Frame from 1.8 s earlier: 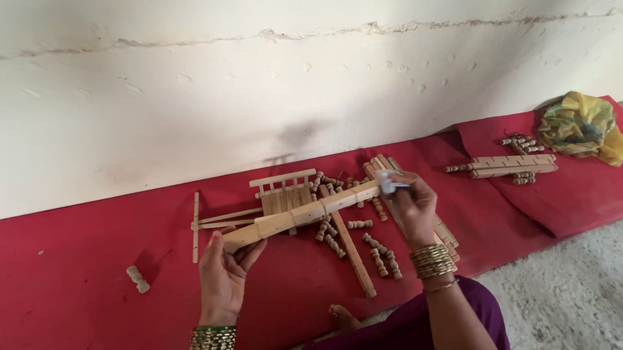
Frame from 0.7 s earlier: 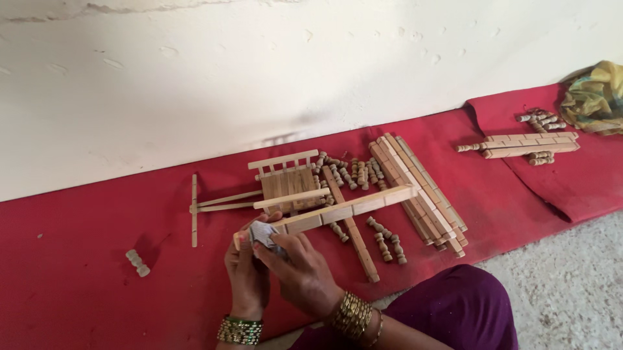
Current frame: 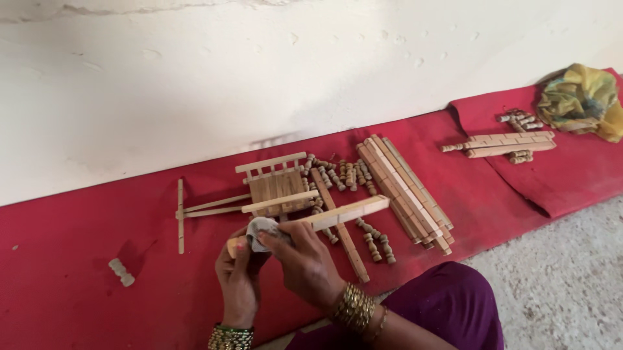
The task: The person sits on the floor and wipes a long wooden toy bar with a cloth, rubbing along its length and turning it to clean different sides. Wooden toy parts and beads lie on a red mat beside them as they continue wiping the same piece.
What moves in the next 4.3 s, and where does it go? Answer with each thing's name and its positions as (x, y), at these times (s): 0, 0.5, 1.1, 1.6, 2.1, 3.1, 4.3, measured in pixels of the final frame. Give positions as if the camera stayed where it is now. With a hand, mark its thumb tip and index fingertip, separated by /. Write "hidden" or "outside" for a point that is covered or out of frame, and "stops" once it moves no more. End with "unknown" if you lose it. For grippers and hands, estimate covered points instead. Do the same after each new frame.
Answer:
pale grooved wooden bar: (310, 224) (287, 213) (394, 162) (297, 181) (276, 180) stops
grooved wooden bar with small holes: (340, 226) (340, 226) (340, 226) (340, 226) (340, 226) (342, 228) (314, 235)
small grey-white cloth: (262, 232) (313, 196) (407, 172) (318, 178) (298, 176) (337, 213) (341, 220)
left hand: (240, 238)/(255, 225) (189, 231)/(214, 215) (159, 258)/(182, 249) (174, 257)/(191, 247) (178, 258)/(194, 246) (187, 248)/(207, 237) (222, 244)/(249, 229)
right hand: (275, 241)/(265, 235) (316, 205)/(300, 196) (399, 177)/(409, 164) (316, 182)/(308, 171) (297, 180)/(282, 168) (333, 227)/(343, 213) (342, 237)/(328, 220)

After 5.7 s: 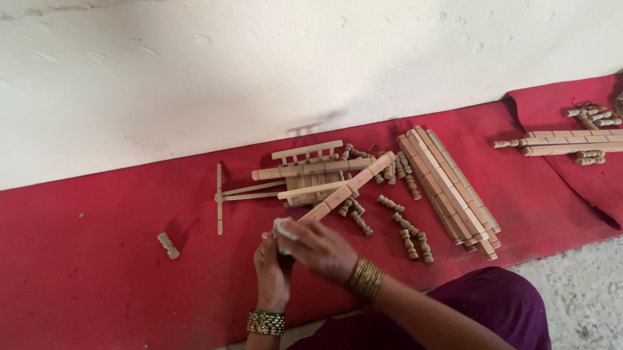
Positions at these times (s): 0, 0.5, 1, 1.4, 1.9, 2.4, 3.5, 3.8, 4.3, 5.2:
grooved wooden bar with small holes: (336, 198) (323, 202) (315, 203) (349, 216) (317, 201) (302, 208) (319, 205) (321, 204) (318, 206) (315, 212)
small grey-white cloth: (283, 232) (304, 208) (380, 154) (274, 241) (342, 178) (363, 160) (290, 216) (268, 240) (348, 174) (386, 166)
left hand: (263, 234)/(285, 224) (249, 238)/(278, 223) (229, 243)/(268, 224) (250, 241)/(283, 229) (236, 243)/(270, 222) (222, 245)/(257, 224) (246, 241)/(275, 222) (242, 243)/(274, 224) (233, 243)/(269, 223) (225, 240)/(258, 223)
right hand: (291, 238)/(273, 233) (313, 214)/(303, 206) (379, 153)/(374, 147) (275, 256)/(266, 250) (349, 178)/(339, 178) (358, 165)/(356, 172) (311, 217)/(309, 213) (277, 257)/(268, 247) (347, 180)/(340, 182) (395, 169)/(392, 161)

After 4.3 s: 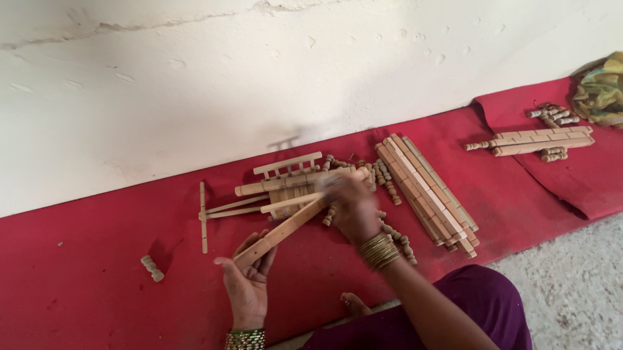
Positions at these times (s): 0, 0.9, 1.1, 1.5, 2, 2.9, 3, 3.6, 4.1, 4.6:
grooved wooden bar with small holes: (301, 218) (298, 224) (299, 218) (311, 212) (299, 218) (295, 220) (303, 219) (292, 224) (316, 225) (302, 221)
small grey-white cloth: (329, 184) (366, 174) (374, 169) (313, 200) (370, 167) (367, 171) (331, 190) (350, 186) (263, 252) (336, 194)
left hand: (219, 260)/(255, 238) (210, 258)/(244, 238) (216, 249)/(247, 243) (235, 252)/(256, 239) (220, 257)/(246, 240) (215, 259)/(243, 241) (225, 258)/(249, 241) (210, 262)/(239, 244) (235, 257)/(259, 246) (221, 259)/(249, 242)
right hand: (329, 190)/(322, 192) (375, 177)/(372, 169) (382, 178)/(377, 171) (313, 206)/(307, 207) (363, 171)/(354, 167) (365, 177)/(357, 168) (330, 196)/(319, 192) (352, 195)/(344, 187) (281, 257)/(264, 249) (339, 199)/(329, 197)

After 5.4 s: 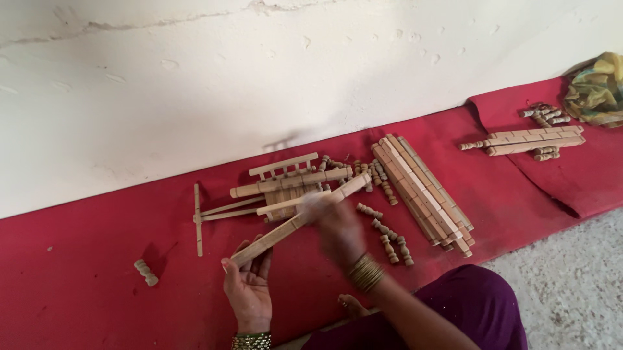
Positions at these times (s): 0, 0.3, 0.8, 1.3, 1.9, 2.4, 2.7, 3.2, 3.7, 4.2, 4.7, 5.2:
grooved wooden bar with small holes: (300, 220) (318, 227) (297, 221) (285, 225) (295, 226) (314, 218) (308, 214) (311, 216) (302, 222) (320, 222) (307, 212) (300, 217)
small grey-white cloth: (311, 204) (258, 254) (302, 213) (332, 191) (372, 182) (306, 213) (308, 211) (393, 169) (384, 174) (261, 263) (311, 206) (370, 163)
left hand: (222, 260)/(246, 244) (232, 258)/(254, 246) (220, 261)/(243, 244) (204, 263)/(229, 246) (219, 257)/(243, 239) (245, 255)/(265, 241) (230, 258)/(253, 241) (226, 252)/(252, 240) (214, 252)/(246, 242) (236, 257)/(262, 239) (230, 260)/(258, 237) (219, 258)/(251, 238)
right hand: (319, 215)/(306, 208) (273, 264)/(259, 260) (308, 215)/(300, 207) (333, 197)/(321, 193) (377, 189)/(374, 176) (318, 230)/(303, 215) (323, 217)/(309, 210) (401, 175)/(396, 167) (391, 178)/(386, 175) (279, 267)/(268, 263) (320, 223)/(321, 218) (364, 176)/(360, 171)

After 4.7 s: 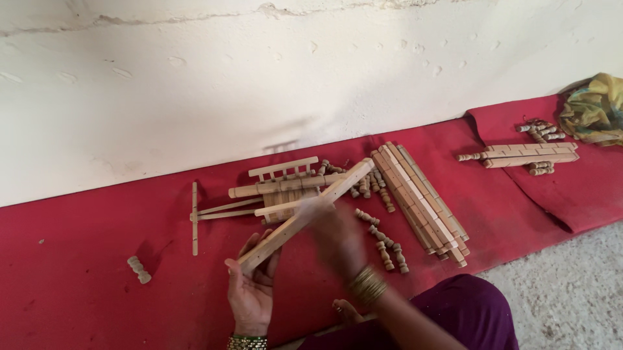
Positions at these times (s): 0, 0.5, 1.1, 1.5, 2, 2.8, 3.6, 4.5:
grooved wooden bar with small holes: (306, 215) (298, 220) (307, 216) (303, 225) (300, 225) (293, 232) (316, 217) (301, 217)
small grey-white cloth: (310, 210) (370, 169) (319, 194) (274, 234) (339, 191) (380, 183) (261, 252) (317, 199)
left hand: (226, 260)/(255, 238) (216, 258)/(248, 239) (232, 256)/(252, 237) (228, 258)/(253, 237) (232, 262)/(252, 239) (220, 264)/(244, 239) (243, 254)/(262, 239) (216, 258)/(243, 242)
right hand: (318, 227)/(319, 223) (364, 181)/(360, 177) (342, 214)/(323, 192) (298, 240)/(280, 234) (346, 197)/(333, 192) (386, 182)/(380, 173) (278, 255)/(266, 253) (331, 212)/(319, 202)

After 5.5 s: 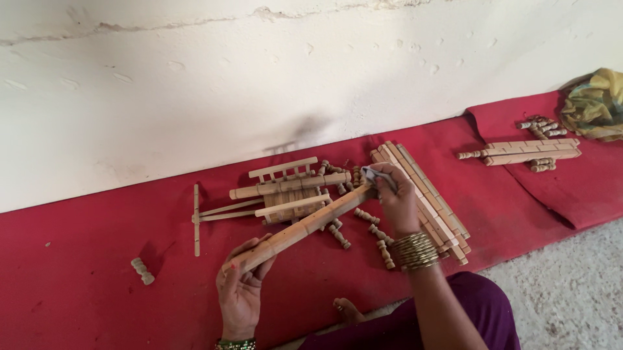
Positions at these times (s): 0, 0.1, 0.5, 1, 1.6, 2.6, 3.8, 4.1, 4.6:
grooved wooden bar with small holes: (301, 229) (304, 224) (302, 219) (297, 220) (310, 222) (275, 224) (296, 226) (300, 222) (307, 223)
small grey-white cloth: (376, 177) (376, 177) (366, 177) (310, 204) (255, 250) (350, 180) (366, 188) (375, 180) (261, 253)
left hand: (230, 259)/(252, 241) (225, 254)/(251, 241) (226, 250)/(246, 240) (214, 255)/(236, 244) (225, 257)/(245, 245) (192, 260)/(217, 246) (227, 258)/(237, 249) (225, 249)/(246, 242) (240, 250)/(260, 243)
right hand: (376, 177)/(369, 168) (379, 177)/(372, 169) (366, 176)/(356, 173) (319, 209)/(312, 210) (273, 255)/(258, 251) (350, 188)/(342, 186) (375, 186)/(374, 183) (380, 182)/(378, 178) (277, 252)/(265, 245)

